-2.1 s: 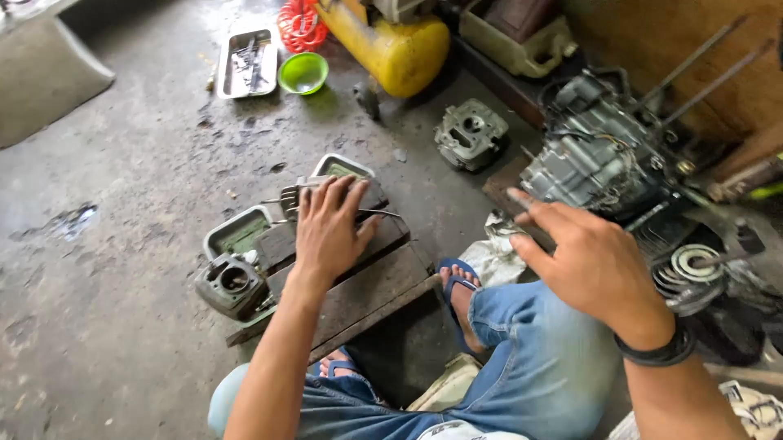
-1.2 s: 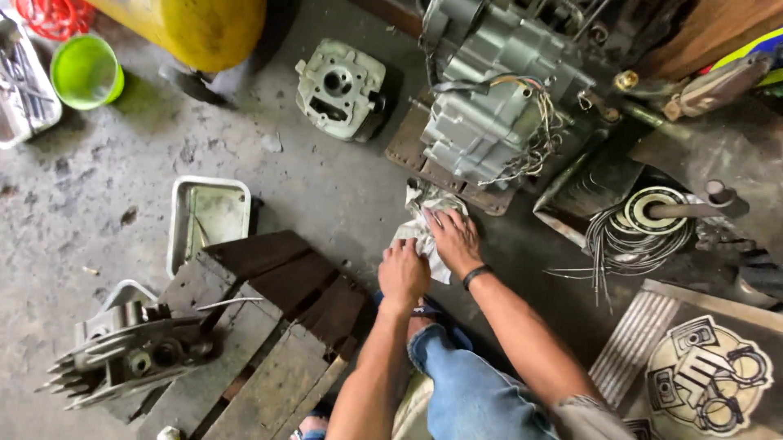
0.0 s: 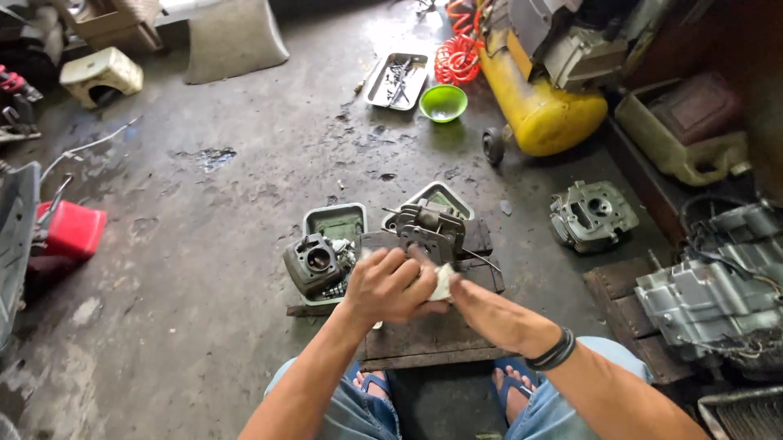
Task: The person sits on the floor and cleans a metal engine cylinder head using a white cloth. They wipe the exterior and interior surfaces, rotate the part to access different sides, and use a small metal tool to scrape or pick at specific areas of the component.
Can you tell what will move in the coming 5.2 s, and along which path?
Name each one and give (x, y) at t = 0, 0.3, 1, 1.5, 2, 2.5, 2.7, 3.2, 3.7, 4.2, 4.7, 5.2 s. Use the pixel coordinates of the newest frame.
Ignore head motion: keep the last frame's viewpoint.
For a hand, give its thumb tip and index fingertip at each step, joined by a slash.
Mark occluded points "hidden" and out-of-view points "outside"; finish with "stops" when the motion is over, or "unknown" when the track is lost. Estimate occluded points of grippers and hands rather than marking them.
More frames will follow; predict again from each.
stained white cloth: (442, 282) (427, 263) (405, 206) (403, 219) (420, 233) (400, 231) (432, 250) (385, 223) (459, 179) (578, 176) (560, 216) (527, 237)
finned metal cylinder head with studs: (429, 232) (429, 232) (429, 232) (429, 232) (429, 232) (429, 232) (429, 232) (429, 232) (429, 232) (429, 232) (420, 214) (391, 224)
left hand: (449, 302)/(426, 269) (423, 267)/(407, 280) (421, 233)/(416, 209) (412, 223)/(405, 212) (420, 240)/(423, 226) (400, 212)/(398, 199) (427, 221)/(432, 222) (357, 199)/(358, 199) (383, 201)/(377, 209) (439, 227)/(393, 187) (443, 240)/(415, 191) (427, 264)/(359, 199)
right hand: (464, 282)/(430, 287) (414, 328)/(422, 297) (416, 240)/(413, 187) (390, 271)/(403, 209) (398, 277)/(411, 215) (406, 282)/(406, 216) (453, 210)/(421, 165) (431, 233)/(439, 185) (521, 175)/(545, 178) (632, 163)/(646, 159) (602, 175)/(605, 155) (549, 190)/(539, 177)

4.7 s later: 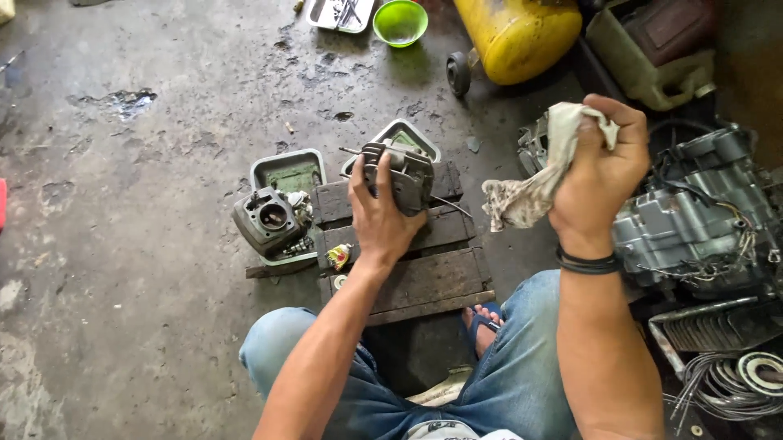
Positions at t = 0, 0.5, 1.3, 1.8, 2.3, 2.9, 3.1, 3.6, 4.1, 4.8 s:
stained white cloth: (544, 175) (513, 199) (513, 149) (523, 157) (490, 180) (434, 205) (430, 239) (434, 258) (428, 276) (453, 310)
finned metal cylinder head with studs: (398, 178) (365, 188) (381, 186) (392, 196) (384, 193) stops
left hand: (419, 207)/(388, 156) (406, 233)/(328, 165) (403, 229)/(365, 172) (425, 238)/(381, 182) (454, 242)/(433, 170) (414, 210)/(428, 185) (397, 210)/(412, 182) (392, 212)/(382, 190) (433, 279)/(430, 269) (431, 315)/(418, 280)
right hand: (586, 129)/(592, 107) (533, 147)/(522, 134) (568, 126)/(599, 131) (576, 122)/(592, 94) (551, 127)/(533, 110) (429, 238)/(436, 169) (463, 216)/(454, 216) (448, 256)/(437, 241) (427, 296)/(427, 288) (446, 302)/(436, 293)

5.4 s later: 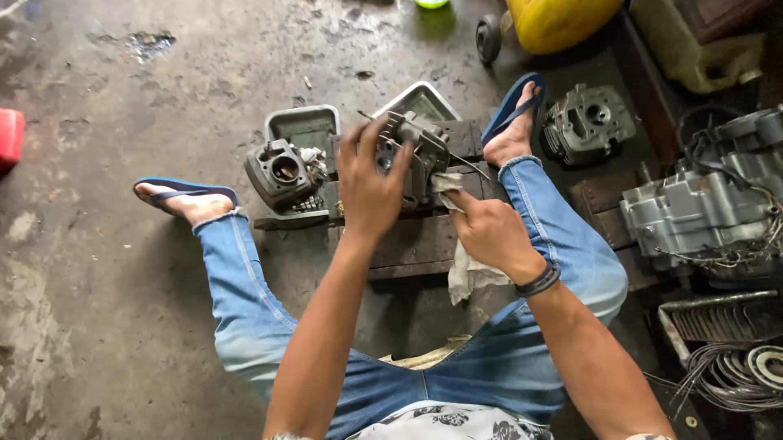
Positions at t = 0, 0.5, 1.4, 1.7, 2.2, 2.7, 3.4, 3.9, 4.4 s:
stained white cloth: (465, 251) (477, 262) (470, 263) (454, 254) (452, 254) (461, 261) (487, 271) (481, 266) (438, 256)
finned metal cylinder head with studs: (410, 156) (422, 152) stops
left hand: (410, 147)/(387, 117) (404, 129)/(419, 134) (409, 128)/(424, 134) (406, 128)/(421, 134) stops
right hand: (455, 213)/(443, 197) (450, 199)/(437, 184) (451, 213)/(438, 188) (444, 214)/(432, 188) (440, 206)/(427, 184) (448, 208)/(437, 188) (456, 201)/(444, 190) (460, 204)/(454, 199) (430, 212)/(417, 180)

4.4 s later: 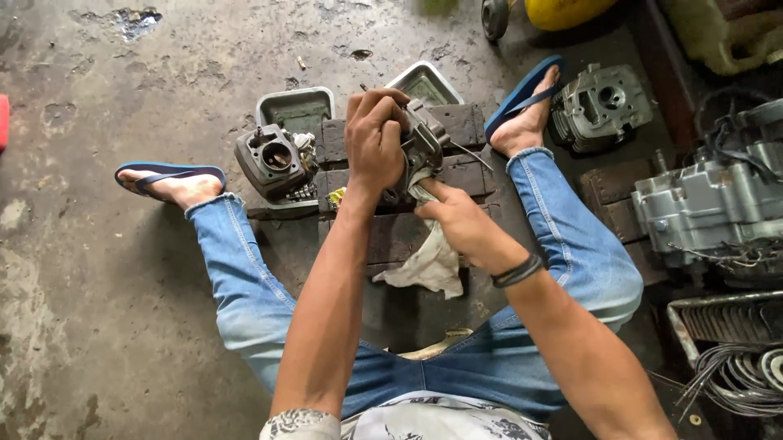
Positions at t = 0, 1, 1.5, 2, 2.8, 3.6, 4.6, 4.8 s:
stained white cloth: (428, 254) (452, 261) (529, 240) (535, 229) (472, 272) (428, 192) (418, 197) (423, 202)
right hand: (419, 208)/(408, 174) (439, 208)/(427, 186) (448, 203)/(435, 184) (452, 201)/(442, 190) (453, 204)/(435, 197) (454, 204)/(438, 204) (441, 213)/(429, 211) (429, 222)/(420, 205)

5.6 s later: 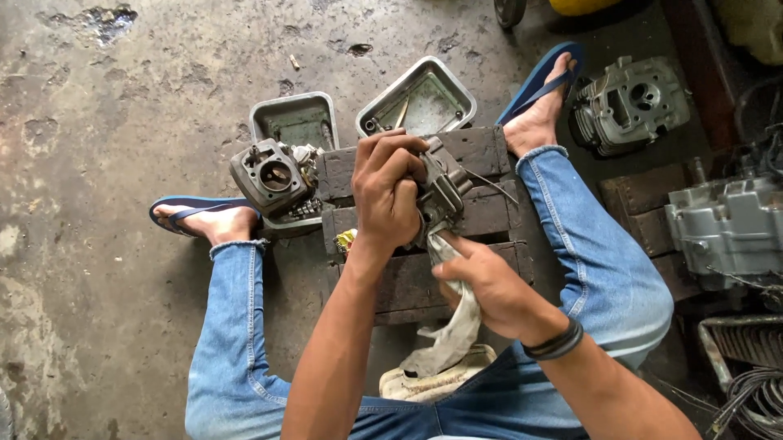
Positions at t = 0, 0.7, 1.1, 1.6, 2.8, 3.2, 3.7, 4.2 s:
stained white cloth: (455, 312) (451, 308) (453, 314) (461, 321) (447, 241) (437, 235) (441, 234) (497, 289)
finned metal cylinder head with studs: (436, 191) (436, 191) (436, 194) (437, 198) (435, 202) (433, 199) (433, 201) (415, 201)
left hand: (412, 174)/(422, 185) (410, 175)/(426, 185) (412, 176)/(426, 187) (416, 178)/(428, 186) (415, 176)/(429, 184) (414, 173)/(428, 181) (413, 173)/(427, 181) (402, 202)/(381, 139)
right hand: (448, 272)/(424, 244) (441, 274)/(419, 258) (443, 276)/(424, 249) (441, 286)/(428, 246) (481, 255)/(462, 248) (458, 249)/(467, 268) (468, 245)/(445, 227) (498, 292)/(501, 283)

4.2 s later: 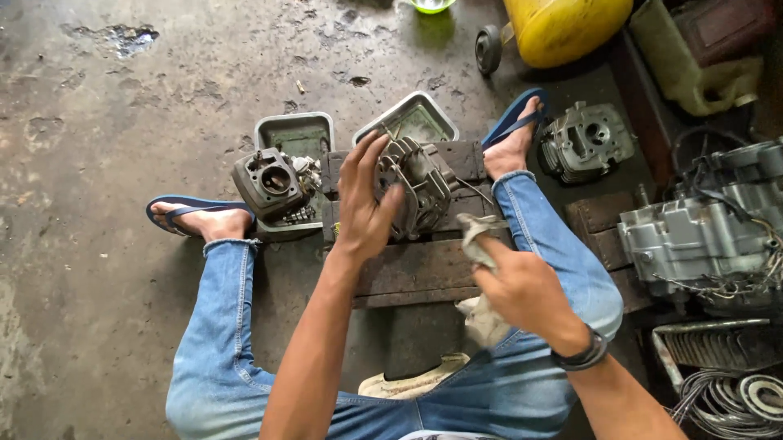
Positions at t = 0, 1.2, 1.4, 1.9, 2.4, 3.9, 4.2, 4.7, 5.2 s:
stained white cloth: (481, 271) (426, 236) (432, 240) (434, 238) (432, 240) (439, 308) (422, 305) (416, 295) (423, 298)
left hand: (403, 186)/(387, 133) (416, 239)/(383, 154) (419, 238)/(385, 155) (418, 236)/(385, 153) (418, 237)/(384, 153) (415, 235)/(385, 152) stops
right hand: (482, 274)/(484, 266) (449, 247)/(430, 226) (451, 255)/(431, 227) (450, 263)/(432, 236) (447, 263)/(430, 235) (430, 267)/(417, 228) (423, 256)/(420, 216) (428, 250)/(410, 226) (431, 252)/(425, 239)

